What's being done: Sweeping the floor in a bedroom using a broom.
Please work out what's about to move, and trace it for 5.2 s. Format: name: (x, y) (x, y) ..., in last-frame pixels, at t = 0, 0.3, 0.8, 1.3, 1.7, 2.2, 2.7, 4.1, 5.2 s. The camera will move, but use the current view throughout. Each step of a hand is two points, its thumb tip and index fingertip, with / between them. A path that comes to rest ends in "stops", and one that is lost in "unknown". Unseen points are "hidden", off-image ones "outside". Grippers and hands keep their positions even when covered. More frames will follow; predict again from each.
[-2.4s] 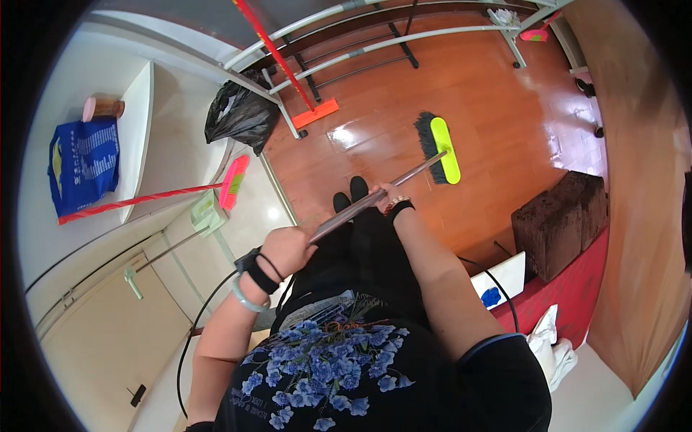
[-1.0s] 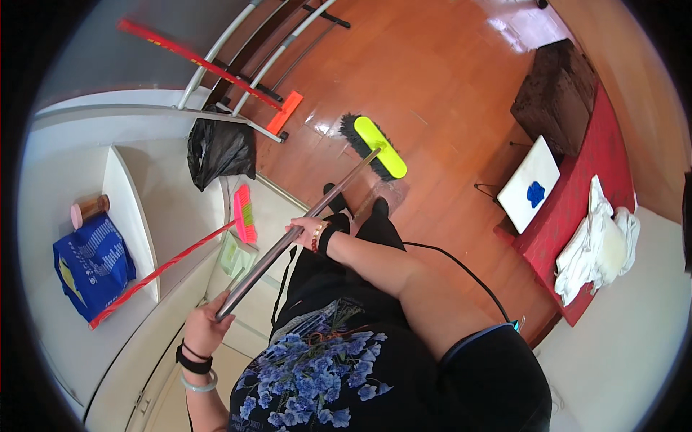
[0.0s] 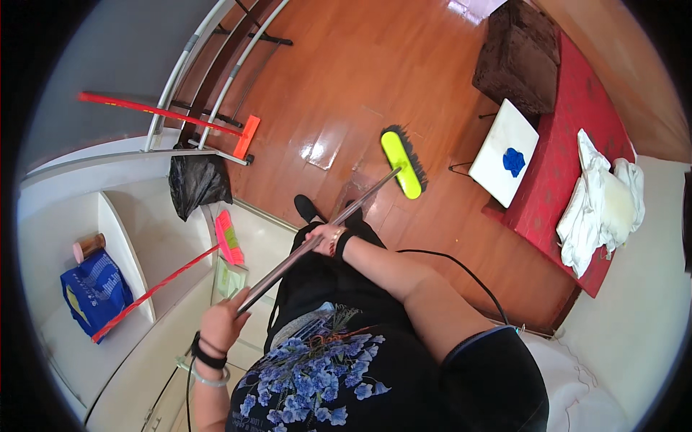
lime green broom with metal handle: (350, 211) (334, 212) (342, 188) (324, 174) (326, 171) (324, 173) (320, 169) (269, 160) (198, 185)
red long-handled floor scrub brush: (175, 116) (175, 116) (175, 116) (175, 116) (160, 110) (175, 61) (210, 11) (196, 21) (196, 21)
left hand: (248, 317)/(247, 291) (240, 344)/(232, 318) (251, 264)/(251, 241) (173, 159)/(176, 148) (127, 96)/(126, 101) (150, 36)/(148, 41) outside (182, 183)/(179, 187) (170, 284)/(159, 284)
right hand: (311, 232)/(313, 229) (294, 243)/(292, 241) (325, 191)/(325, 191) (322, 167)/(322, 167) (325, 161)/(327, 160) (326, 160)/(324, 160) (321, 159)/(318, 163) (307, 156)/(308, 157) (236, 183)/(238, 181)

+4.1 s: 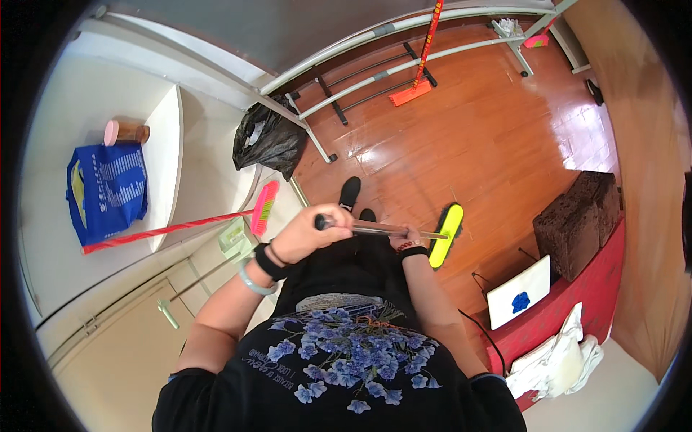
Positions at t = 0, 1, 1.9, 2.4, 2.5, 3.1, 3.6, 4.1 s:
lime green broom with metal handle: (398, 231) (327, 209) (251, 189) (257, 204) (262, 211) (303, 233) (302, 249) (371, 308)
left hand: (348, 235)/(340, 233) (287, 324)/(276, 321) (197, 273)/(194, 277) (166, 247)/(170, 253) (172, 247)/(175, 257) (224, 282)/(216, 281) (252, 352)/(238, 338) (333, 396)/(328, 397)
right hand: (405, 222)/(406, 224) (336, 204)/(340, 205) (268, 167)/(272, 169) (275, 187)/(278, 188) (284, 194)/(286, 196) (330, 215)/(334, 217) (311, 229)/(313, 232) (355, 271)/(353, 271)

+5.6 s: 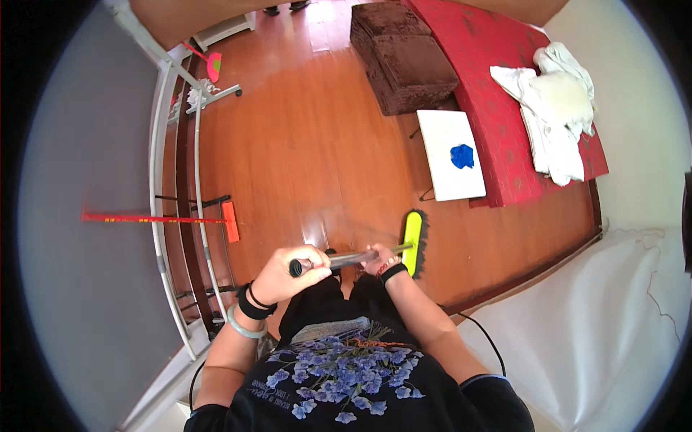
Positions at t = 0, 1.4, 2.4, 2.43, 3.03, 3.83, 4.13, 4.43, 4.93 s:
lime green broom with metal handle: (370, 255) (384, 152) (383, 137) (382, 134) (383, 117) (379, 121) (379, 123) (379, 126) (383, 121)
brown velvet cube ottoman: (414, 73) (414, 73) (414, 73) (414, 73) (407, 75) (386, 86) (348, 96) (349, 88) (352, 73)
left hand: (326, 273)/(320, 272) (395, 63)/(394, 72) (377, 81)/(374, 84) (378, 80)/(374, 84) (378, 80)/(373, 82) (345, 86)/(341, 86) (305, 104)/(301, 105) (316, 87)/(312, 80) (396, 99)/(399, 97)
right hand: (371, 245)/(371, 246) (390, 145)/(387, 149) (392, 135)/(390, 137) (392, 134)/(390, 135) (394, 120)/(392, 121) (391, 123)/(388, 124) (387, 124)/(385, 124) (386, 125)/(384, 126) (392, 122)/(390, 123)

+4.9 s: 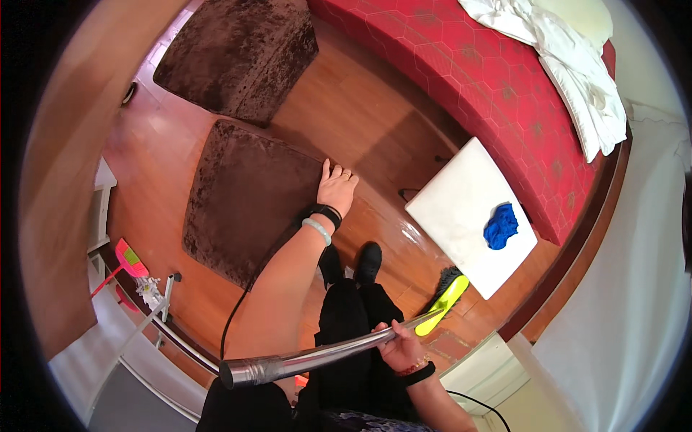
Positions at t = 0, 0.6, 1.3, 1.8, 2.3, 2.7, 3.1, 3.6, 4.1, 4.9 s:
lime green broom with metal handle: (384, 335) (364, 330) (370, 372) (269, 391) (192, 343) (225, 304) (279, 228) (330, 213) (267, 275) (308, 250)
brown velvet cube ottoman: (255, 201) (187, 233) (181, 240) stops
left hand: (351, 189)/(352, 177) (242, 256)/(240, 240) (239, 419)/(265, 425) outside outside/(130, 428) outside/(157, 417) (191, 375)/(196, 355) (272, 342)/(269, 321) outside/(236, 428) (335, 414)/(334, 411)
right hand: (396, 322)/(393, 325) (377, 318)/(374, 321) (376, 332)/(376, 331) (288, 339)/(288, 337) (197, 322)/(205, 322) (220, 303)/(231, 306) (278, 231)/(283, 236) (328, 216)/(328, 218) (257, 315)/(258, 315) (291, 308)/(294, 311)

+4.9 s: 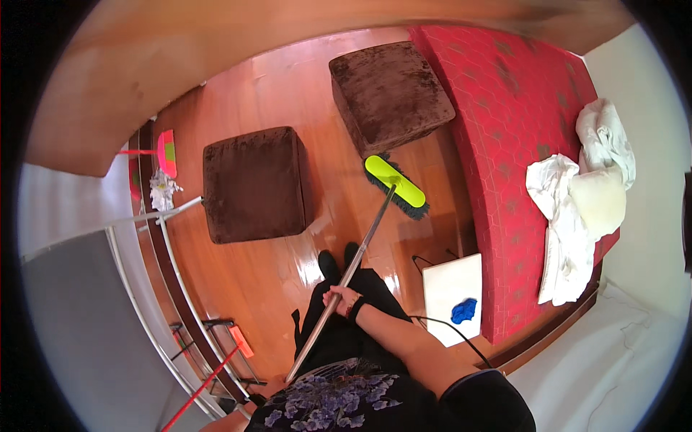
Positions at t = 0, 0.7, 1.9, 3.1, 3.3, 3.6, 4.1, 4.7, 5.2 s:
lime green broom with metal handle: (357, 259) (399, 236) (360, 279) (416, 207) (417, 212) (404, 213) (339, 259) (339, 283) (398, 213)
left hand: (294, 381)/(290, 379) (377, 370)/(374, 371) (328, 421)/(320, 420) (348, 270)/(345, 270) (358, 287)/(350, 289) (345, 307)/(338, 309) (321, 375)/(311, 375) (300, 402)/(295, 400) (333, 288)/(331, 285)
right hand: (330, 288)/(330, 291) (382, 280)/(385, 282) (338, 314)/(341, 317) (406, 209)/(408, 212) (404, 216)/(405, 219) (385, 224)/(387, 229) (330, 273)/(332, 277) (320, 296)/(321, 303) (387, 210)/(386, 213)

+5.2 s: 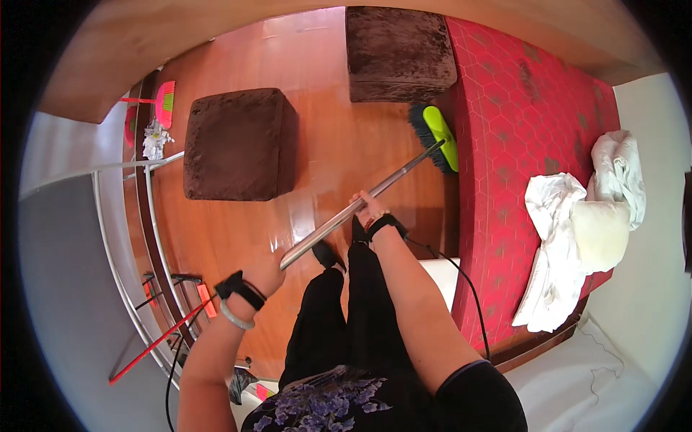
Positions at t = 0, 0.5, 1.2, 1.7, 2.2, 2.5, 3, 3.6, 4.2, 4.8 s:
lime green broom with metal handle: (370, 195) (391, 178) (311, 266) (369, 235) (356, 237) (291, 242) (260, 263) (322, 232) (287, 226) (278, 267)
left hand: (281, 264)/(280, 261) (309, 226)/(310, 220) (196, 359)/(194, 345) (247, 276)/(250, 271) (235, 274)/(239, 266) (170, 281)/(170, 275) (161, 334)/(158, 327) (243, 309)/(236, 304) (243, 346)/(233, 341) (253, 369)/(262, 353)
right hand: (362, 191)/(361, 193) (391, 175)/(388, 176) (274, 282)/(273, 283) (345, 234)/(344, 236) (340, 231)/(339, 232) (270, 236)/(271, 237) (232, 270)/(233, 272) (313, 232)/(312, 233) (272, 246)/(271, 248) (283, 259)/(281, 263)

